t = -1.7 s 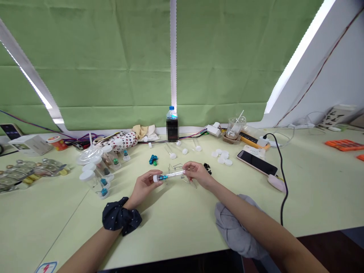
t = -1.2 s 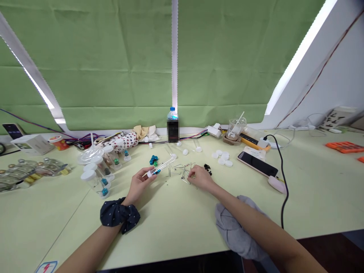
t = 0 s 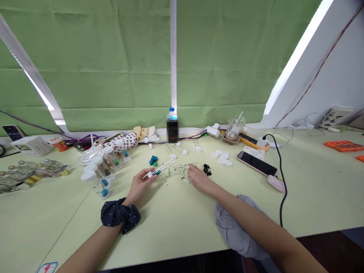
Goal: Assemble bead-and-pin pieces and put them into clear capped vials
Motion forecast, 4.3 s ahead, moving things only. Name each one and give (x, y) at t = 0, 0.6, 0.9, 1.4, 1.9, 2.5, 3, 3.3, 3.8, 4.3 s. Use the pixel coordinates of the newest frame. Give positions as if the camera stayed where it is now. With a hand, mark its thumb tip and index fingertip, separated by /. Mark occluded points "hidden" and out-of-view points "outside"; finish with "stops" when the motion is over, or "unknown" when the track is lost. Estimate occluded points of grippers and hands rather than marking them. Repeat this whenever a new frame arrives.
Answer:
clear vial with blue beads: (162, 168) (161, 168) (161, 169) (161, 170) (160, 170) (164, 172) (165, 174) (168, 175) (169, 179) (163, 170)
left hand: (157, 176)/(156, 169) (157, 176)/(156, 169) (156, 176)/(155, 169) (157, 176)/(156, 169) (156, 177)/(156, 170) (157, 179)/(158, 171) (158, 179)/(159, 172) (160, 182)/(160, 173) (162, 186)/(162, 177) (157, 177)/(158, 171)
right hand: (196, 176)/(190, 176) (194, 176)/(190, 178) (196, 177)/(192, 179) (197, 176)/(193, 178) (193, 177)/(189, 177) (189, 170)/(188, 172) (187, 172)/(185, 174) (184, 171)/(184, 174) (181, 175)/(178, 175) (205, 156)/(204, 152)

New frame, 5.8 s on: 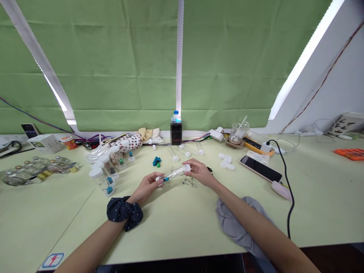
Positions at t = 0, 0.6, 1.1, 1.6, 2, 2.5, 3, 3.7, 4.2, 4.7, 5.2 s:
clear vial with blue beads: (171, 176) (171, 176) (171, 178) (172, 179) (172, 180) (159, 167) (131, 159) (128, 155) stops
white vial cap: (187, 168) (187, 172) (187, 173) (186, 175) (186, 175) (161, 155) (129, 151) (126, 147) stops
left hand: (163, 181)/(165, 176) (163, 183)/(164, 176) (164, 185)/(165, 178) (164, 187)/(164, 180) (165, 187)/(164, 181) (161, 176)/(161, 169) (136, 167)/(135, 163) (135, 163)/(126, 161) (161, 167)/(162, 162) (158, 166)/(158, 163) (160, 167)/(161, 165)
right hand: (186, 174)/(183, 165) (185, 178)/(181, 168) (185, 180)/(180, 170) (184, 181)/(179, 171) (183, 182)/(179, 171) (185, 173)/(182, 159) (186, 170)/(184, 170) (194, 166)/(192, 167) (200, 163)/(197, 164) (194, 169)/(192, 169) (193, 170)/(193, 171)

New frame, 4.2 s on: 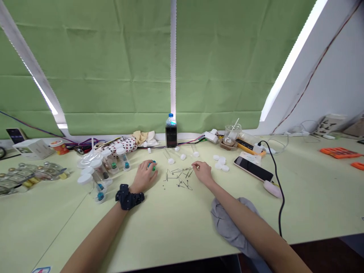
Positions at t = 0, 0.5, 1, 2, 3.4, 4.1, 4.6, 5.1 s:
green bead: (154, 168) (153, 167) (154, 170) (164, 174) (173, 180) (174, 181) (175, 181) (170, 174)
thin metal pin: hidden hidden hidden hidden (176, 175) (176, 177) (175, 176) (169, 168)
left hand: (156, 171)/(157, 165) (153, 170)/(153, 166) (155, 171)/(156, 168) (166, 174)/(165, 173) (176, 184)/(174, 179) (177, 185)/(177, 179) (176, 183)/(177, 178) (171, 178)/(170, 173)
right hand: (195, 166)/(192, 166) (189, 171)/(187, 172) (188, 173)/(188, 174) (185, 177)/(184, 177) (179, 174)/(176, 174) (177, 177)/(175, 176) (176, 177)/(174, 177) (180, 175)/(178, 174)

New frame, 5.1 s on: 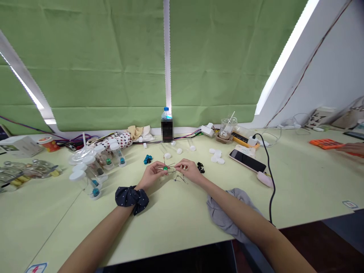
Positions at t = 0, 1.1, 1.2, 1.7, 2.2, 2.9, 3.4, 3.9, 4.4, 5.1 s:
thin metal pin: (165, 162) (158, 159) stops
left hand: (167, 172)/(166, 168) (162, 165)/(161, 163) stops
right hand: (176, 169)/(174, 168) (178, 172)/(179, 172) (178, 172)/(180, 173) (181, 167)/(178, 169) (184, 173)/(182, 175) (185, 177)/(178, 177) (184, 177)/(177, 177) stops

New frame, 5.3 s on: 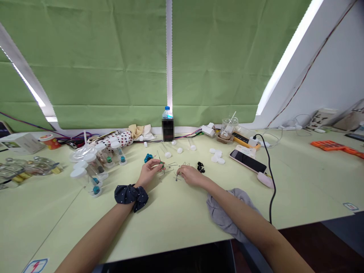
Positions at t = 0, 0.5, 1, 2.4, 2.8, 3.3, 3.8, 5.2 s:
green bead: (162, 165) (163, 164) (162, 166) (168, 169) (168, 170) (168, 170) (168, 171) (170, 173)
thin metal pin: (159, 158) (161, 158) (161, 159) (167, 163) (168, 163) (168, 164) (167, 164) (169, 166)
left hand: (163, 165)/(162, 163) (163, 166)/(163, 163) (165, 168)/(167, 164) (167, 172)/(167, 168) (168, 173)/(167, 169) (168, 174)/(167, 169) (168, 175)/(166, 171) (171, 177)/(168, 174)
right hand: (183, 174)/(177, 175) (181, 171)/(176, 172) (179, 168)/(172, 167) (175, 170)/(169, 167) (175, 170)/(168, 168) (175, 171)/(168, 169) (174, 170)/(172, 171) (175, 170)/(175, 173)

